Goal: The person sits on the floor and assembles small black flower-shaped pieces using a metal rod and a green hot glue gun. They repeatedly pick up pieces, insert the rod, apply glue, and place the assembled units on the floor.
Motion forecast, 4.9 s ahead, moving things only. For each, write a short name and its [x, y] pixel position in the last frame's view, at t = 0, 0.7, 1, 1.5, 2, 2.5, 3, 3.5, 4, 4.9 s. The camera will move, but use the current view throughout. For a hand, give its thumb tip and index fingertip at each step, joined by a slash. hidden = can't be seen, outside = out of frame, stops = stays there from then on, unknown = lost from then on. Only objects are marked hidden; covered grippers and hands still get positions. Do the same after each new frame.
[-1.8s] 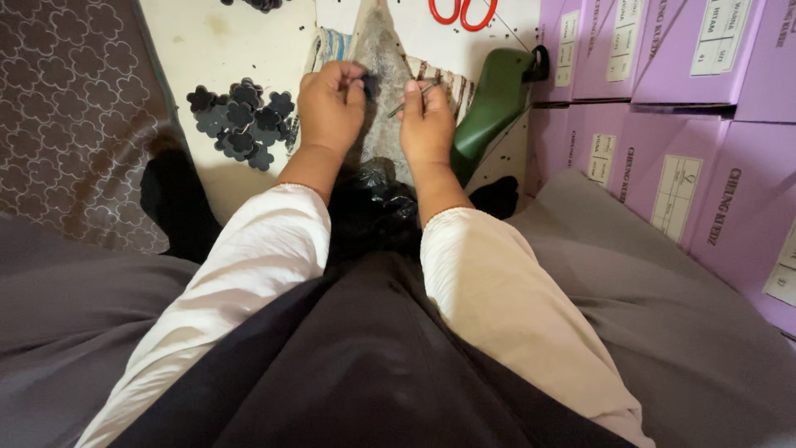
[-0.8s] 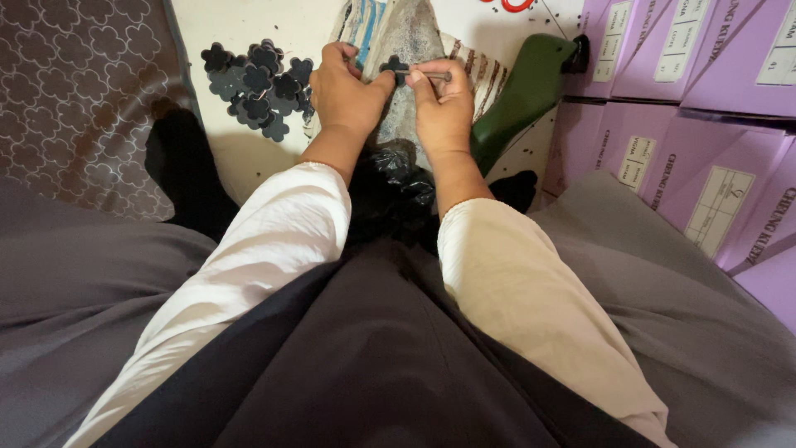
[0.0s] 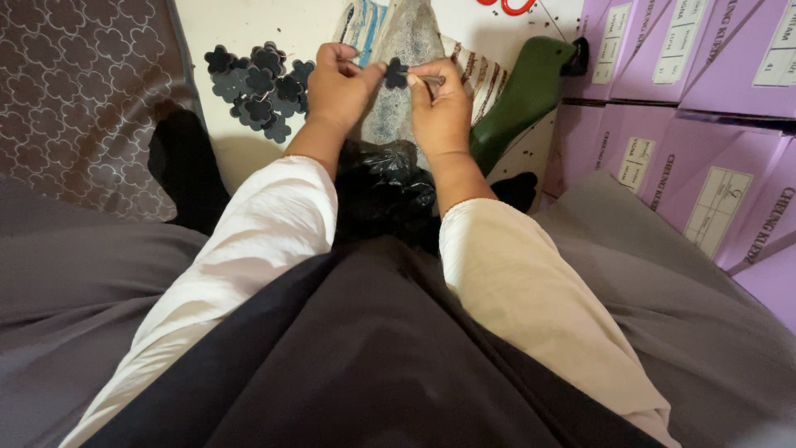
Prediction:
thin metal punch rod: [422, 77] [421, 80] [420, 80] [419, 83] [414, 80] [409, 79] [406, 68] [412, 62] [411, 66] hidden
green plastic shoe-shaped tool: [527, 93] [527, 93] [527, 93] [527, 93] [527, 93] [527, 93] [522, 94] [517, 68] [435, 54] [433, 62]
left hand: [380, 66]/[352, 56] [334, 42]/[332, 46] [386, 80]/[360, 48] [389, 80]/[359, 52] [357, 72]/[349, 46] [397, 77]/[402, 50] [401, 73]/[404, 64] [406, 67]/[412, 58] [406, 65]/[415, 53] [413, 64]/[414, 59]
right hand: [407, 76]/[413, 68] [409, 82]/[414, 74] [411, 83]/[415, 76] [410, 86]/[414, 80] [405, 83]/[411, 76] [392, 79]/[407, 61] [479, 105]/[514, 133] [463, 89]/[488, 86] [416, 126]/[470, 67] [413, 135]/[462, 73]

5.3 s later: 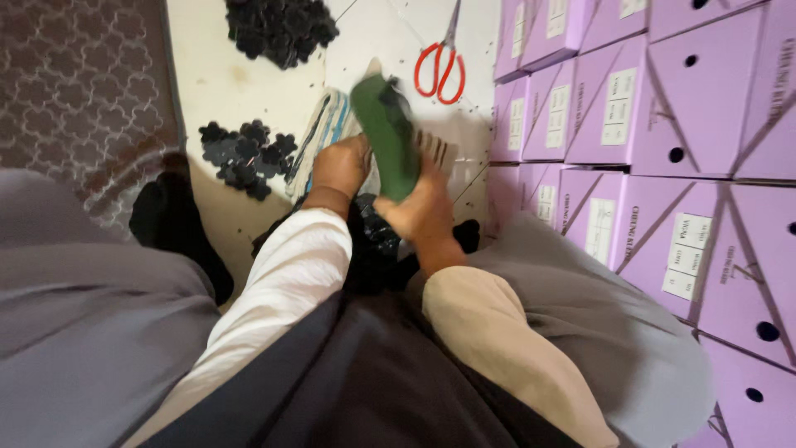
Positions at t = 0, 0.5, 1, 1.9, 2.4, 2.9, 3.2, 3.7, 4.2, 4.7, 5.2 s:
thin metal punch rod: hidden hidden hidden [374, 140] [375, 143] [374, 141] [366, 107] [368, 91] [363, 99] [395, 127] [393, 133]
green plastic shoe-shaped tool: [391, 141] [392, 141] [395, 143] [408, 141] [466, 166] stops
black flower-shaped piece: [360, 146] [360, 146] [360, 146] [360, 146] [360, 146] [360, 138] [347, 86] [357, 70] [340, 71] [331, 69] [323, 81]
left hand: [377, 141]/[376, 137] [374, 140]/[377, 137] [373, 140]/[376, 134] [373, 143]/[376, 139] [356, 168]/[335, 127] [358, 151]/[346, 125] [350, 88]/[338, 69] [351, 80]/[349, 71] [339, 76]/[334, 70] [332, 78]/[328, 72] [325, 81]/[321, 80]
right hand: [380, 190]/[412, 149] [379, 191]/[412, 146] [381, 194]/[410, 149] [387, 192]/[421, 156] [437, 173]/[470, 175] [372, 138]/[374, 137] [372, 120]/[375, 110] [379, 99]/[374, 101] [363, 101]/[354, 120] [391, 126]/[382, 130] [387, 139]/[384, 132]

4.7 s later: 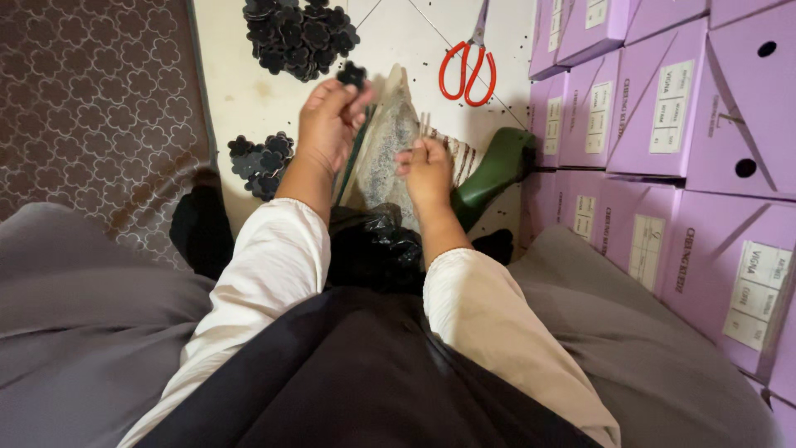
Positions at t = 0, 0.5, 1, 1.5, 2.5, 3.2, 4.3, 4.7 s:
thin metal punch rod: [423, 131] [422, 137] [427, 145] [427, 145] [427, 155] [411, 150] [403, 159] [400, 162]
black flower-shaped piece: [352, 76] [346, 88] [350, 49] stops
black flower-shaped piece: hidden hidden hidden [235, 166] [366, 145] [385, 158] stops
left hand: [352, 86]/[349, 80] [348, 89]/[345, 87] [238, 120]/[235, 118] [247, 156]/[235, 159] [361, 140]/[356, 136] [380, 160]/[362, 157] stops
right hand: [416, 131]/[407, 135] [415, 144]/[411, 136] [421, 152]/[417, 147] [421, 155]/[421, 149] [419, 148]/[422, 139] [410, 146]/[411, 141] [399, 161]/[399, 156] [397, 163]/[396, 158]

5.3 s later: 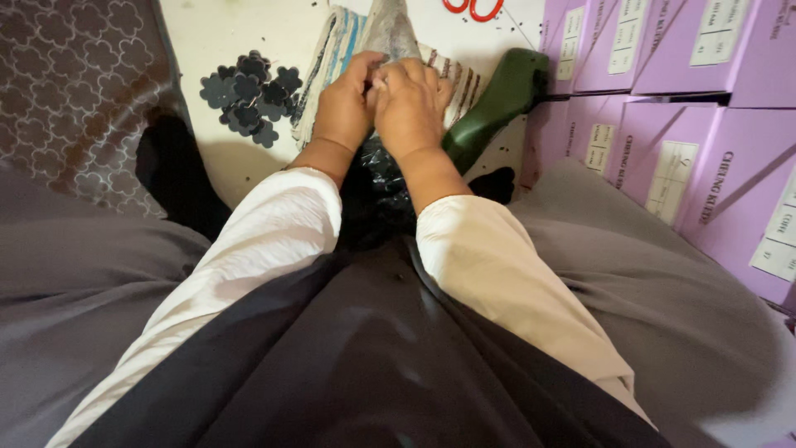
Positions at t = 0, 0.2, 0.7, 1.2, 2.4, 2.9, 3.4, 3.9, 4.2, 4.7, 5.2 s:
thin metal punch rod: [377, 82] [379, 77] [383, 82] [390, 71] [384, 82] [393, 77] stops
green plastic shoe-shaped tool: [500, 102] [500, 102] [500, 100] [478, 61] [399, 58] [407, 49] [412, 39] [412, 31] [397, 73] [410, 71] [492, 110]
left hand: [379, 81]/[380, 56] [379, 84]/[382, 66] [386, 86]/[387, 78] [389, 79]/[387, 73] [389, 75]/[388, 74] [392, 74]/[393, 71] [389, 69]/[394, 65] [387, 75]/[393, 71] [383, 72]/[387, 69] [385, 76]/[386, 76] [374, 96]/[355, 44]
right hand: [378, 88]/[380, 78] [393, 80]/[436, 48] [475, 101]/[500, 132] [432, 91]/[481, 82] [388, 132]/[434, 55] [394, 122]/[442, 50] [392, 123]/[440, 57] [390, 114]/[436, 56] [389, 139]/[418, 64] [390, 138]/[434, 65] [472, 107]/[534, 111]

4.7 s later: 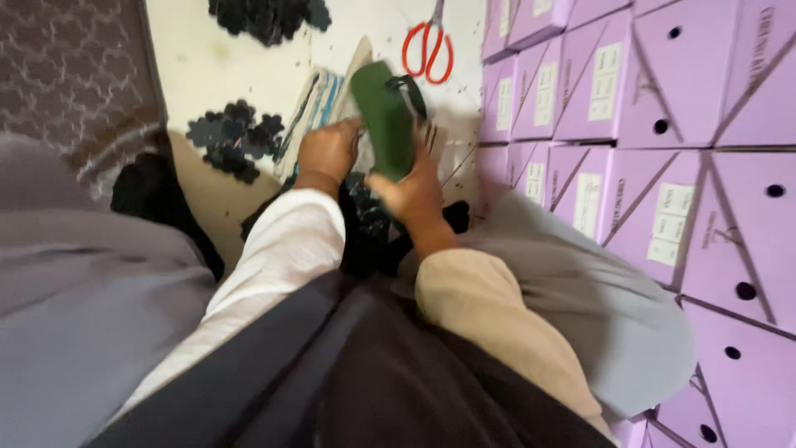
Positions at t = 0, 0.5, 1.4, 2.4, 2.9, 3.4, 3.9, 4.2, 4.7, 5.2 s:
thin metal punch rod: [359, 128] [362, 126] [364, 68] [366, 97] [389, 132] stops
green plastic shoe-shaped tool: [386, 123] [446, 156] stops
black flower-shaped piece: hidden [349, 131] [349, 50] [310, 41] [300, 41] hidden hidden hidden hidden hidden
black flower-shaped piece: hidden hidden hidden hidden hidden [206, 124] [195, 145] [197, 135] [197, 141] [340, 113]
left hand: [359, 127]/[359, 127] [348, 143]/[333, 101] [350, 57]/[341, 42] [310, 48]/[300, 39] [296, 41]/[291, 35] [213, 119]/[187, 104] [196, 133]/[189, 134] [205, 131]/[188, 124] [203, 137]/[189, 139] [327, 116]/[330, 106]
right hand: [368, 177]/[404, 120] [430, 154]/[479, 157] [369, 77]/[373, 66] [371, 103]/[356, 119] [386, 132]/[377, 144] [385, 133]/[377, 143] [381, 136]/[376, 147] [378, 135]/[372, 145] [373, 136]/[371, 146] [381, 136]/[380, 144]

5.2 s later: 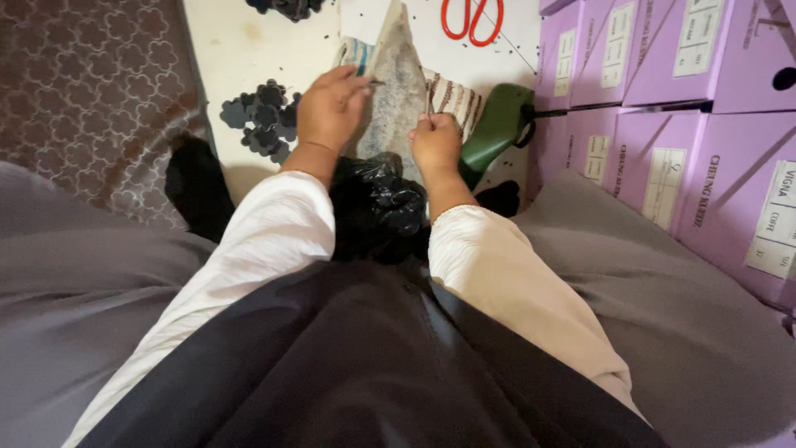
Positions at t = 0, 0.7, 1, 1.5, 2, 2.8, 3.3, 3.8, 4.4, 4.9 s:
thin metal punch rod: [429, 102] [429, 82] [435, 78] [420, 90] [403, 104] [405, 100] [418, 98] stops
black flower-shaped piece: [373, 83] [389, 101] [395, 101] [387, 100] stops
left hand: [360, 88]/[362, 77] [383, 111]/[378, 94] [385, 104]/[382, 101] [378, 102]/[368, 73] [382, 112]/[355, 72] [377, 111]/[349, 74] [383, 113]/[380, 94] [378, 112]/[379, 109] [383, 109]/[384, 93] [382, 109]/[381, 96]
right hand: [422, 107]/[421, 116] [427, 83]/[426, 76] [459, 65]/[448, 71] [424, 84]/[427, 81] [409, 103]/[412, 100] [409, 99]/[414, 94] [424, 97]/[427, 97] [422, 101]/[427, 101] [427, 100]/[430, 99] [420, 99]/[423, 99]

